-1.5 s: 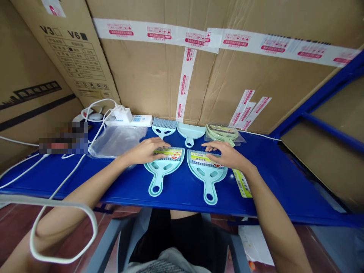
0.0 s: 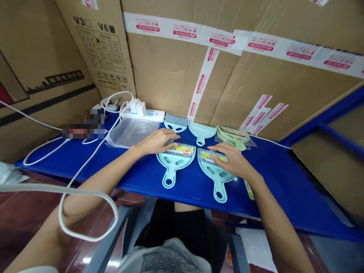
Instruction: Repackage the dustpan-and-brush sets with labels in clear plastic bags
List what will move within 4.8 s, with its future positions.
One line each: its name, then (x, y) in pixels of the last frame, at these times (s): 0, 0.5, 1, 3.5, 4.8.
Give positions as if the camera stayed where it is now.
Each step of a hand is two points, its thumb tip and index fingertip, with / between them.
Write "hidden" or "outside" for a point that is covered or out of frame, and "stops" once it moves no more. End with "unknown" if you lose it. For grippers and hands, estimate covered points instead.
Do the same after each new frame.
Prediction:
light blue dustpan-and-brush set with label: (176, 159) (176, 159) (175, 160) hidden (197, 157)
clear plastic bag: (131, 132) (131, 132) (131, 132) (144, 136) (172, 190)
left hand: (178, 145)/(180, 140) (177, 139)/(178, 139) (175, 136)/(176, 137) (147, 125)/(147, 116) (185, 158)/(184, 159)
right hand: (212, 157)/(206, 151) (163, 192)/(164, 186) (166, 189)/(164, 190) unknown

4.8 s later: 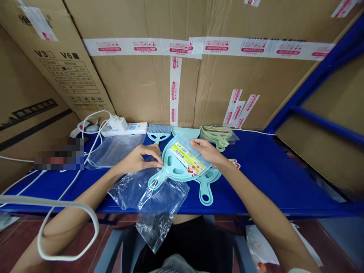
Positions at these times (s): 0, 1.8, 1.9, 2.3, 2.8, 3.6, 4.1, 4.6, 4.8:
light blue dustpan-and-brush set with label: (181, 161) (174, 155) (181, 147) (183, 154) (177, 141) (176, 149) (179, 142) (178, 151) (178, 152)
clear plastic bag: (151, 201) (161, 172) (168, 156) (171, 159) (173, 150) (170, 164) (174, 155) (176, 163) (176, 164)
left hand: (163, 165)/(163, 166) (136, 125)/(143, 131) (142, 128)/(149, 139) (158, 150)/(163, 145) (150, 148)/(158, 137) (147, 152)/(156, 142) (150, 144)/(157, 136) (149, 150)/(157, 142) (149, 150)/(157, 143)
right hand: (187, 142)/(189, 148) (188, 140)/(187, 146) (197, 134)/(195, 140) (198, 144)/(197, 148) (203, 136)/(200, 134) (189, 145)/(194, 143) (192, 139)/(200, 136) (193, 145)/(197, 142) (193, 145)/(194, 143)

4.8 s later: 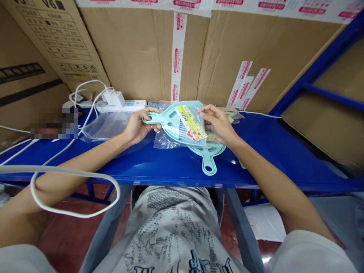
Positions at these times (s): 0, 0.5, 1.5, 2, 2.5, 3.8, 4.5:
light blue dustpan-and-brush set with label: (181, 124) (180, 122) (181, 119) (191, 117) (234, 106) (220, 109) (220, 110)
clear plastic bag: (182, 126) (182, 124) (186, 122) (195, 121) (236, 105) (222, 109) (222, 109)
left hand: (150, 120)/(158, 113) (149, 119)/(157, 112) (150, 120)/(157, 111) (162, 124)/(167, 113) (164, 117)/(167, 115) (165, 122)/(166, 119) (155, 119)/(159, 117)
right hand: (199, 114)/(200, 114) (191, 128)/(189, 117) (210, 103)/(218, 98) (205, 115)/(207, 108) (235, 97)/(229, 97) (230, 120)/(230, 122) (222, 117)/(223, 108)

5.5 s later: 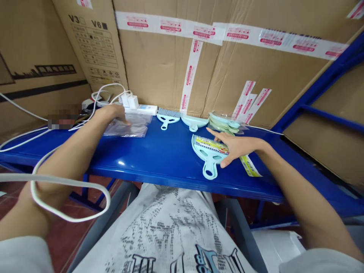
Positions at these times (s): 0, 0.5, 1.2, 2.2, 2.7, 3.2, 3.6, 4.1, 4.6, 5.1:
light blue dustpan-and-brush set with label: (210, 150) (210, 148) (207, 146) (207, 145) (212, 135) (221, 124) (212, 130) (207, 140) (186, 157) (196, 137)
clear plastic bag: (128, 126) (131, 120) (156, 153) (160, 160) (160, 160) (156, 155) (164, 165) (164, 170) (164, 167) (178, 151)
left hand: (143, 121)/(123, 119) (144, 110)/(136, 107) (176, 141)/(181, 132) (189, 150)/(177, 150) (188, 146)/(179, 140) (173, 140)/(170, 141) (178, 152)/(178, 152) (183, 152)/(182, 152) (192, 156)/(190, 154) (175, 113)/(173, 112)
right hand: (221, 167)/(209, 127) (220, 163)/(210, 129) (209, 161)/(213, 133) (213, 128)/(214, 135) (215, 125)/(214, 126) (227, 116)/(227, 116) (219, 120)/(218, 118) (211, 126)/(209, 124) (194, 141)/(192, 135) (206, 127)/(207, 123)

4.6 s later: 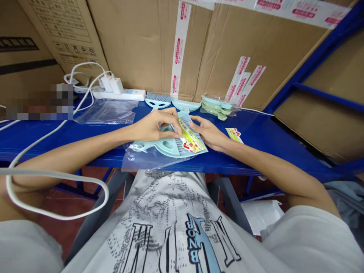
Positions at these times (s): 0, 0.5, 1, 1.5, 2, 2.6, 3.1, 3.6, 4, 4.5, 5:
light blue dustpan-and-brush set with label: (177, 140) (187, 120) (197, 108) (190, 109) (189, 110) (184, 115) (191, 106) (194, 101) (193, 101) (191, 106) (193, 104)
clear plastic bag: (154, 150) (169, 135) (179, 111) (174, 107) (173, 110) (170, 113) (174, 104) (175, 100) (174, 101) (176, 108) (178, 107)
left hand: (183, 138)/(181, 137) (163, 94)/(161, 93) (167, 98)/(171, 102) (163, 98)/(167, 96) (164, 97)/(169, 98) (167, 101)/(173, 100) (166, 103)/(172, 100) (165, 97)/(171, 96) (169, 109)/(174, 99) (159, 93)/(172, 97) (159, 92)/(171, 98)
right hand: (185, 123)/(184, 118) (198, 109)/(199, 105) (209, 96)/(212, 88) (201, 113)/(201, 95) (199, 114)/(198, 99) (198, 122)/(194, 103) (203, 110)/(202, 92) (202, 115)/(207, 83) (200, 117)/(206, 84) (199, 119)/(199, 94) (218, 93)/(215, 84)

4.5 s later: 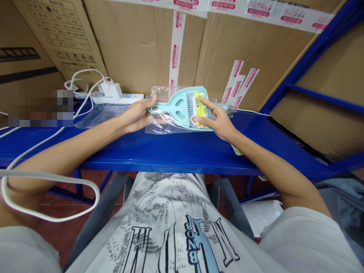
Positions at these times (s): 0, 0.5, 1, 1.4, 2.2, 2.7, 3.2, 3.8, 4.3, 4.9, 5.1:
light blue dustpan-and-brush set with label: (187, 108) (189, 106) (188, 111) (187, 106) (187, 113) (186, 112) (186, 113) (185, 110) (188, 113) (241, 78) (231, 93)
clear plastic bag: (172, 111) (175, 110) (184, 112) (189, 109) (192, 118) (192, 116) (191, 116) (191, 114) (193, 116) (241, 77) (231, 93)
left hand: (156, 96)/(169, 100) (156, 96)/(168, 101) (158, 99)/(170, 104) (155, 94)/(168, 101) (156, 97)/(167, 105) (157, 95)/(166, 105) (157, 96)/(165, 106) (155, 93)/(165, 103) (159, 97)/(168, 106) (158, 91)/(169, 103) (161, 94)/(170, 108)
right hand: (196, 121)/(195, 97) (213, 95)/(210, 87) (208, 104)/(208, 93) (211, 102)/(215, 88) (200, 110)/(203, 94) (201, 109)/(198, 104) (198, 114)/(193, 103) (197, 114)/(197, 108) (200, 111)/(211, 94) (247, 74)/(240, 67) (234, 86)/(227, 84)

